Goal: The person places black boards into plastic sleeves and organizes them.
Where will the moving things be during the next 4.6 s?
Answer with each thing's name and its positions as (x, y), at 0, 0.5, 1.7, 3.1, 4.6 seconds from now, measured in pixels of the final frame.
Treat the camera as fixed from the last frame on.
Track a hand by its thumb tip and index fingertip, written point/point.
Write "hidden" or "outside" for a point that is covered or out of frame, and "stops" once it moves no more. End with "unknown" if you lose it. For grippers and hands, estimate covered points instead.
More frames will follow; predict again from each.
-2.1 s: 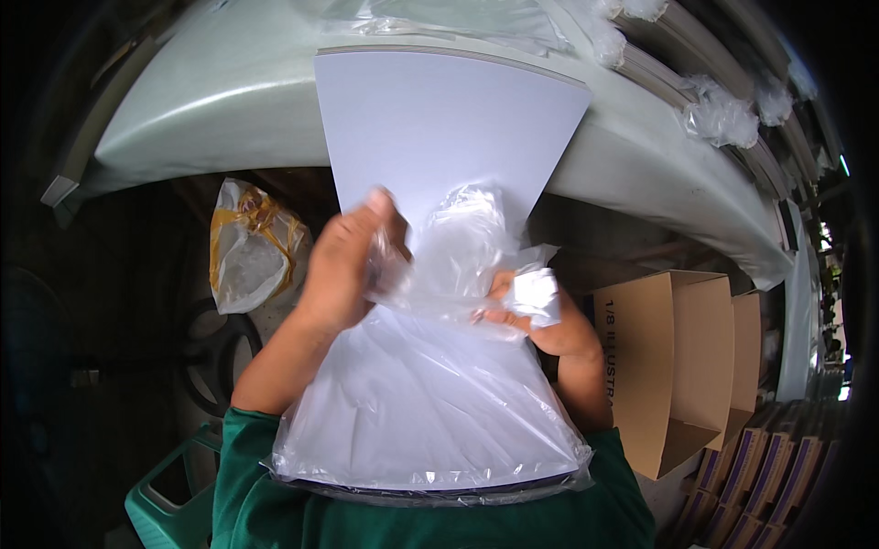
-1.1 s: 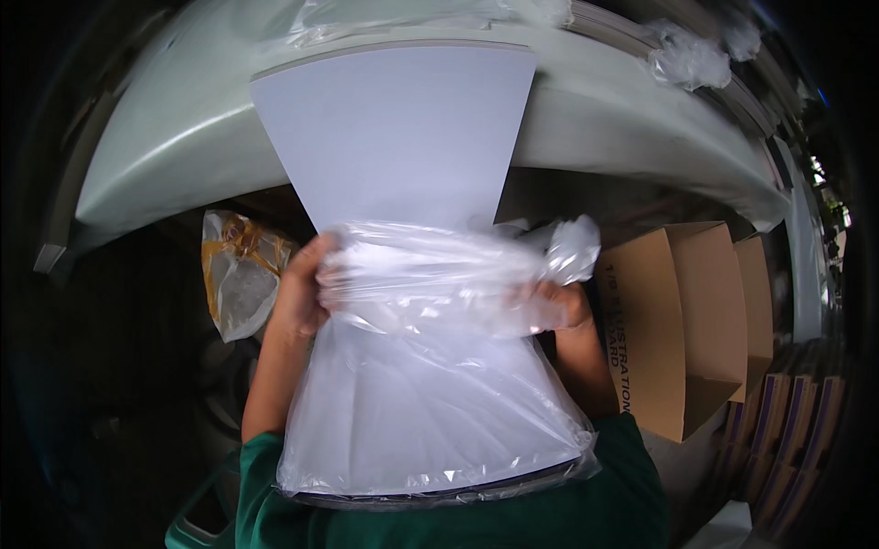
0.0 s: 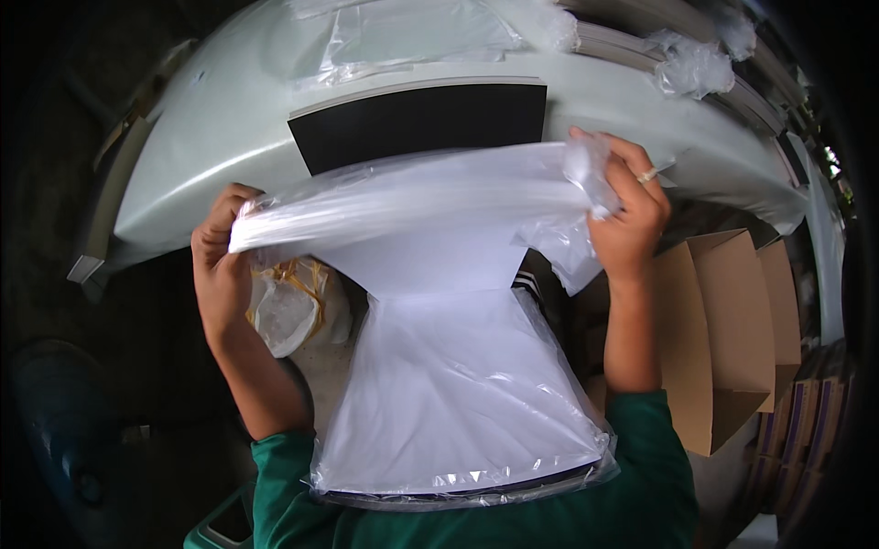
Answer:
bunch of clear plastic sleeves: (574, 226) (563, 318) (630, 228) (502, 272) (615, 214)
black and white board: (433, 220) (441, 243) (462, 411) stops
clear plastic sleeve: (419, 199) (437, 229) (462, 417) stops
left hand: (259, 229)/(264, 219) (299, 262)/(306, 241) (352, 258)/(353, 244) (449, 300)/(437, 294) (390, 340)/(401, 325)
right hand: (595, 173)/(583, 139) (567, 238)/(555, 234) (653, 202)/(625, 183) (474, 284)/(468, 273) (582, 229)/(564, 236)

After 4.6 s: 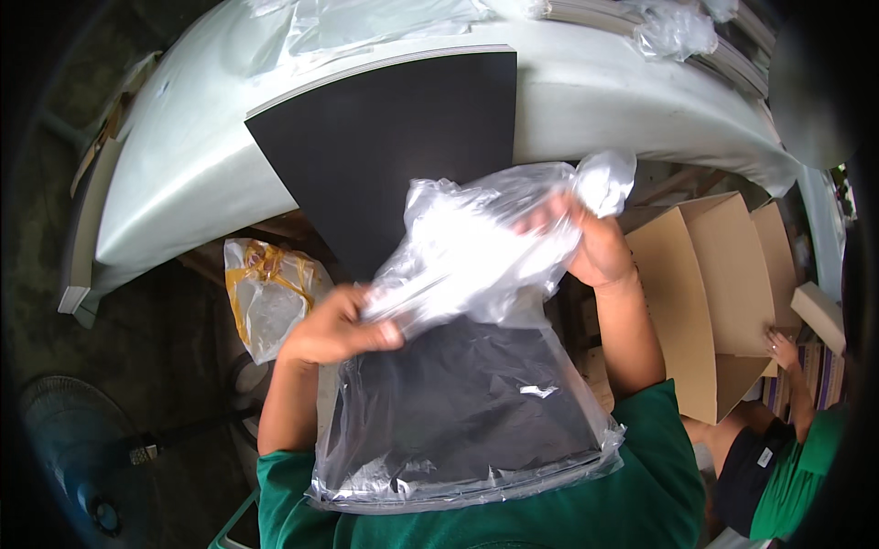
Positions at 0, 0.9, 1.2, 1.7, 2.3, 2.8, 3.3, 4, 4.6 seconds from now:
bunch of clear plastic sleeves: (602, 185) (509, 286) (529, 224) (654, 190) (553, 301) (517, 274) (533, 191) (466, 232) (467, 241)
black and white board: (385, 144) (385, 144) (385, 144) (440, 237) (376, 266) (398, 365) (449, 392) stops
clear plastic sleeve: (467, 254) (397, 229) (397, 145) (368, 237) (353, 253) (391, 370) (449, 399) stops
left hand: (374, 338)/(385, 319) (252, 294)/(263, 214) (248, 185)/(240, 147) (187, 273)/(190, 249) (267, 283)/(278, 284) (340, 282)/(347, 284) (318, 240)/(310, 227) (394, 238)/(398, 231) (404, 245)/(402, 252)
right hand: (566, 204)/(547, 213) (530, 186)/(536, 172) (546, 122)/(541, 86) (545, 173)/(549, 137) (533, 265)/(514, 248) (500, 262)/(496, 255) (534, 161)/(472, 141) (438, 236)/(430, 228) (447, 234)/(435, 237)

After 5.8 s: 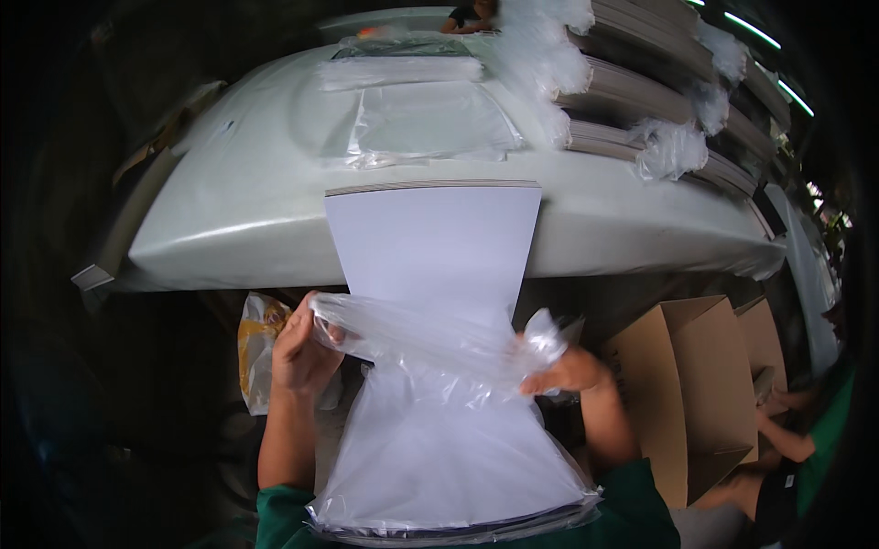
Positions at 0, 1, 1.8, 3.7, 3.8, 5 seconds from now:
bunch of clear plastic sleeves: (543, 339) (554, 331) (540, 314) (567, 353) (562, 357) (518, 323)
black and white board: (433, 254) (433, 254) (436, 283) (435, 336) (437, 340) (457, 475)
clear plastic sleeve: (419, 343) (462, 274) (440, 248) (430, 327) (431, 332) (457, 480)
left hand: (323, 322)/(346, 317) (345, 296)/(354, 253) (348, 241)/(335, 222) (323, 311)/(334, 304) (325, 314)/(335, 307) (487, 397)/(481, 352)
right hand: (534, 377)/(517, 355) (585, 244)/(584, 228) (546, 225)/(544, 201) (573, 301)/(559, 296) (565, 309)/(555, 307) (538, 268)/(461, 261)

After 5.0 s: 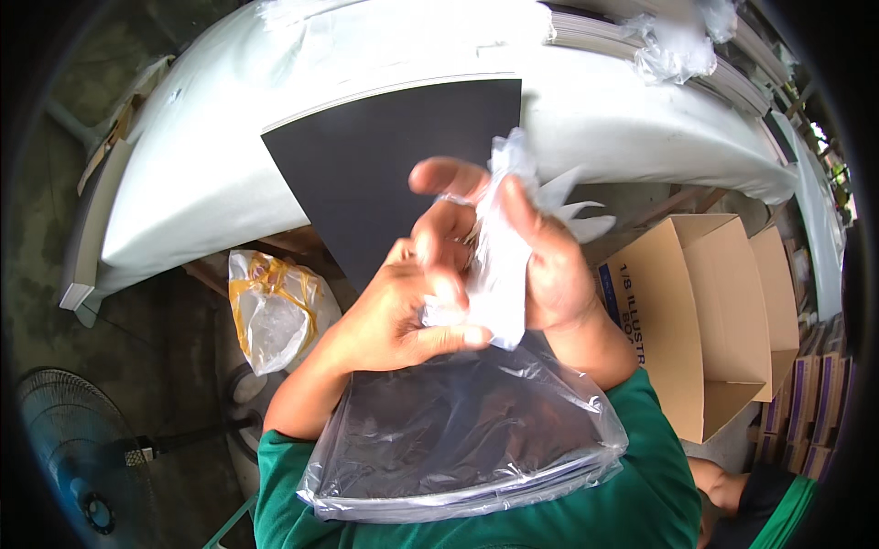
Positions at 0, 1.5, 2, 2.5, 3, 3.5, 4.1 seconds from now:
bunch of clear plastic sleeves: (503, 247) (459, 258) (461, 271) (559, 217) (574, 215) (565, 230) (574, 224)
black and white board: (385, 172) (385, 172) (385, 172) (385, 172) (385, 172) (385, 172) (404, 200)
clear plastic sleeve: hidden hidden hidden (483, 305) (444, 277) (426, 282) (402, 138)
left hand: (475, 341)/(464, 285) (418, 272)/(416, 264) (414, 264)/(413, 265) (441, 375)/(443, 362) (334, 325)/(356, 316) (296, 331)/(327, 276) (258, 190)/(271, 124)
right hand: (520, 173)/(417, 176) (447, 259)/(440, 238) (458, 263)/(447, 251) (529, 253)/(520, 223) (577, 230)/(560, 246) (558, 265)/(521, 221) (548, 133)/(515, 87)

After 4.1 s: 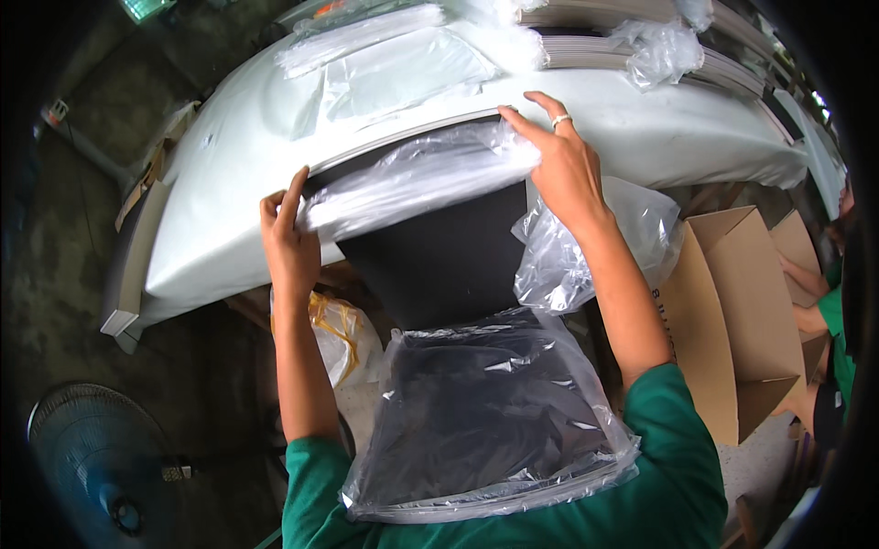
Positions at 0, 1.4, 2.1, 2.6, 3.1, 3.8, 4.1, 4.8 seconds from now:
bunch of clear plastic sleeves: (584, 240) (577, 301) (578, 243) (490, 269) (495, 269) (500, 273) (501, 278) (505, 280)
black and white board: (426, 233) (455, 395) (489, 420) stops
clear plastic sleeve: (419, 178) (456, 401) (472, 426) stops
left hand: (296, 230)/(303, 172) (396, 320)/(398, 314) (362, 281)/(356, 250) (453, 279)/(452, 288) (444, 272)/(446, 266) (428, 279)/(430, 291) (451, 301)/(439, 301) (456, 303)/(441, 300)
right hand: (550, 157)/(514, 119) (527, 294)/(534, 283) (500, 229)/(458, 201) (492, 259)/(478, 262) (490, 250)/(484, 242) (473, 279)/(466, 275) (473, 288)/(476, 282) (470, 300)/(470, 290)

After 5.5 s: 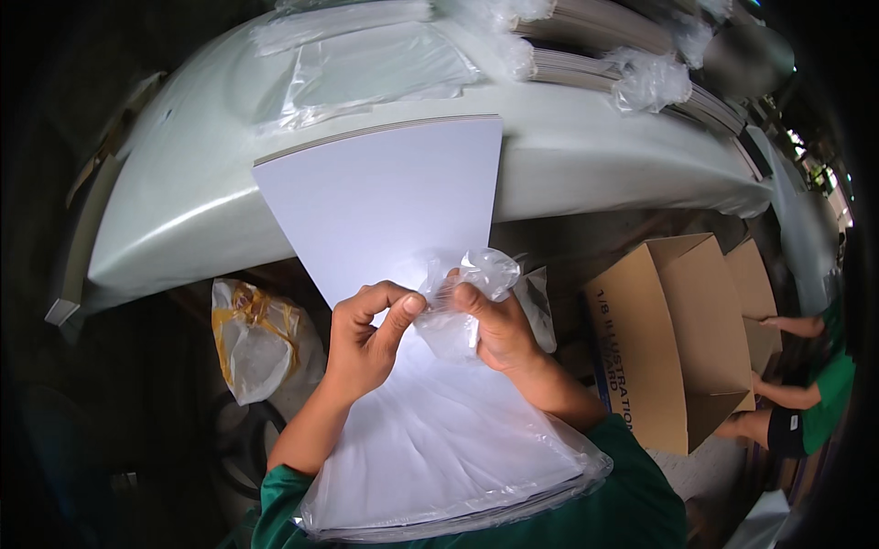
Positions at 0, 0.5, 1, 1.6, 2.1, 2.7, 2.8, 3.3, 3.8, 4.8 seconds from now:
bunch of clear plastic sleeves: (467, 295) (528, 266) (582, 238) (544, 287) (536, 231) (618, 243) (547, 276) (521, 289) (528, 312) (531, 317)
black and white board: (385, 213) (385, 213) (385, 213) (385, 213) (385, 213) (418, 345) (410, 325) (529, 339) (510, 405) (448, 418)
clear plastic sleeve: hidden (454, 316) (479, 312) (456, 310) (382, 214) (407, 314) (404, 314) (577, 336) (553, 420) (447, 436)
left hand: (421, 304)/(422, 309) (409, 336)/(414, 352) (359, 349)/(374, 339) (341, 365)/(370, 350) (254, 233)/(257, 197) (283, 328)/(297, 303) (292, 318)/(307, 297) (309, 330)/(325, 330) (395, 482)/(439, 425) (338, 385)/(363, 365)
right hand: (464, 286)/(452, 284) (491, 293)/(489, 277) (560, 246)/(546, 249) (558, 283)/(527, 237) (543, 170)/(540, 137) (583, 277)/(568, 249) (556, 272)/(539, 259) (517, 297)/(506, 295) (523, 305)/(513, 301) (525, 325)/(521, 316)

